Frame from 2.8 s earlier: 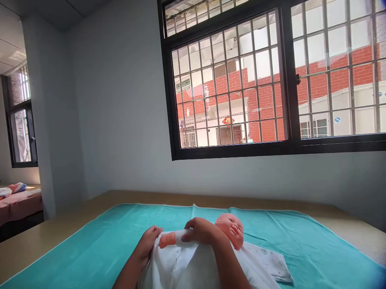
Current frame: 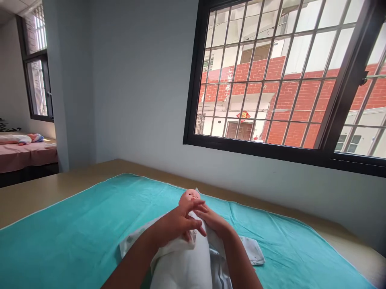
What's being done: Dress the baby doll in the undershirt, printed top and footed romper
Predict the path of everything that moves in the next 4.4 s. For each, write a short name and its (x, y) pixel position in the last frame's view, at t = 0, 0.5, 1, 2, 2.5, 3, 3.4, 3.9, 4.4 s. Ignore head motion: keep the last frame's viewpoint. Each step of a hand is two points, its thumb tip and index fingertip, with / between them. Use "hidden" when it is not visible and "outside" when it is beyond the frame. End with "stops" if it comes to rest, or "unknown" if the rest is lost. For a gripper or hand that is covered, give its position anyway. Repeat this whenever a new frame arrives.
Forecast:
baby doll: (195, 252) (187, 259) (192, 245) (190, 253) (184, 256) (184, 256) (184, 256) (184, 256) (183, 248)
white printed baby top: (178, 239) (181, 243) (181, 236) (180, 230) (176, 236) (164, 243) (162, 246) (172, 248) (178, 249)
left hand: (203, 223)/(207, 203) (194, 241)/(196, 244) (161, 236)/(161, 229) (154, 260)/(160, 243) (153, 258)/(149, 259) (143, 275)/(138, 274) outside outside/(160, 284) outside/(239, 281)

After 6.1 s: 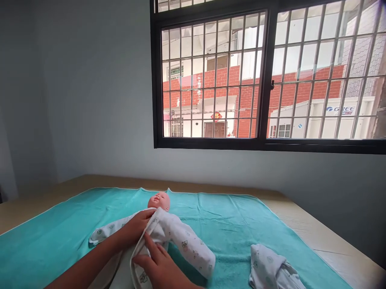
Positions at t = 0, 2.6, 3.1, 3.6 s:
baby doll: (145, 237) (163, 228) (173, 216) (186, 215)
white printed baby top: (154, 239) (163, 234) (172, 222) (186, 219)
right hand: (138, 288)/(133, 262) (178, 243)/(175, 240) unknown

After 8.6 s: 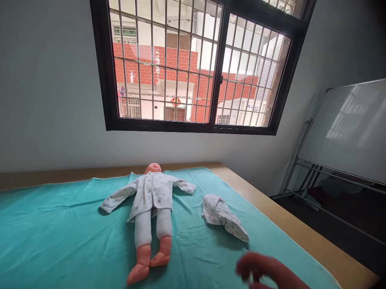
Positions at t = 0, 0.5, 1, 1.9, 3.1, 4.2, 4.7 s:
white printed baby pants: (223, 215) (218, 209) (224, 204) (148, 209) (165, 225) (154, 262) (146, 277)

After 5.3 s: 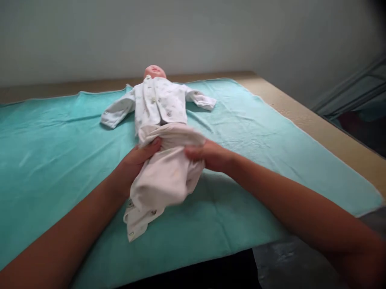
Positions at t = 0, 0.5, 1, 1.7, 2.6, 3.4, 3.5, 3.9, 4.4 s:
white printed baby pants: (164, 173) (163, 168) (161, 167) (160, 184) (161, 169) (154, 164) (150, 167) (140, 176) (156, 159)
left hand: (164, 138)/(178, 143) (168, 158)/(177, 146) (175, 167)/(184, 146) (176, 165)/(181, 157) (168, 155)/(166, 150) (129, 139)/(136, 139) (134, 140)/(141, 135) (132, 125)/(138, 132) (137, 130)/(151, 125)
right hand: (185, 149)/(169, 146) (184, 185)/(167, 167) (182, 142)/(173, 148) (173, 168)/(174, 166) (195, 145)/(194, 142) (202, 140)/(197, 137) (197, 143)/(190, 135) (133, 153)/(137, 138) (143, 122)/(144, 127)

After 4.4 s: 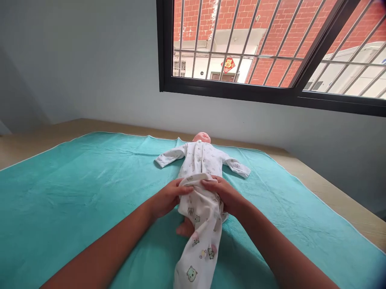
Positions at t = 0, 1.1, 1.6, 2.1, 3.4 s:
white printed baby pants: (202, 218) (205, 212) (207, 204) (200, 202) (184, 196)
left hand: (196, 188)/(202, 185) (203, 195)/(205, 192) (200, 182)/(207, 188) (197, 183)/(206, 183) unknown
right hand: (202, 183)/(196, 184) (199, 191)/(193, 187) (202, 179)/(196, 181) (201, 192)/(196, 189) (196, 205)/(191, 192)

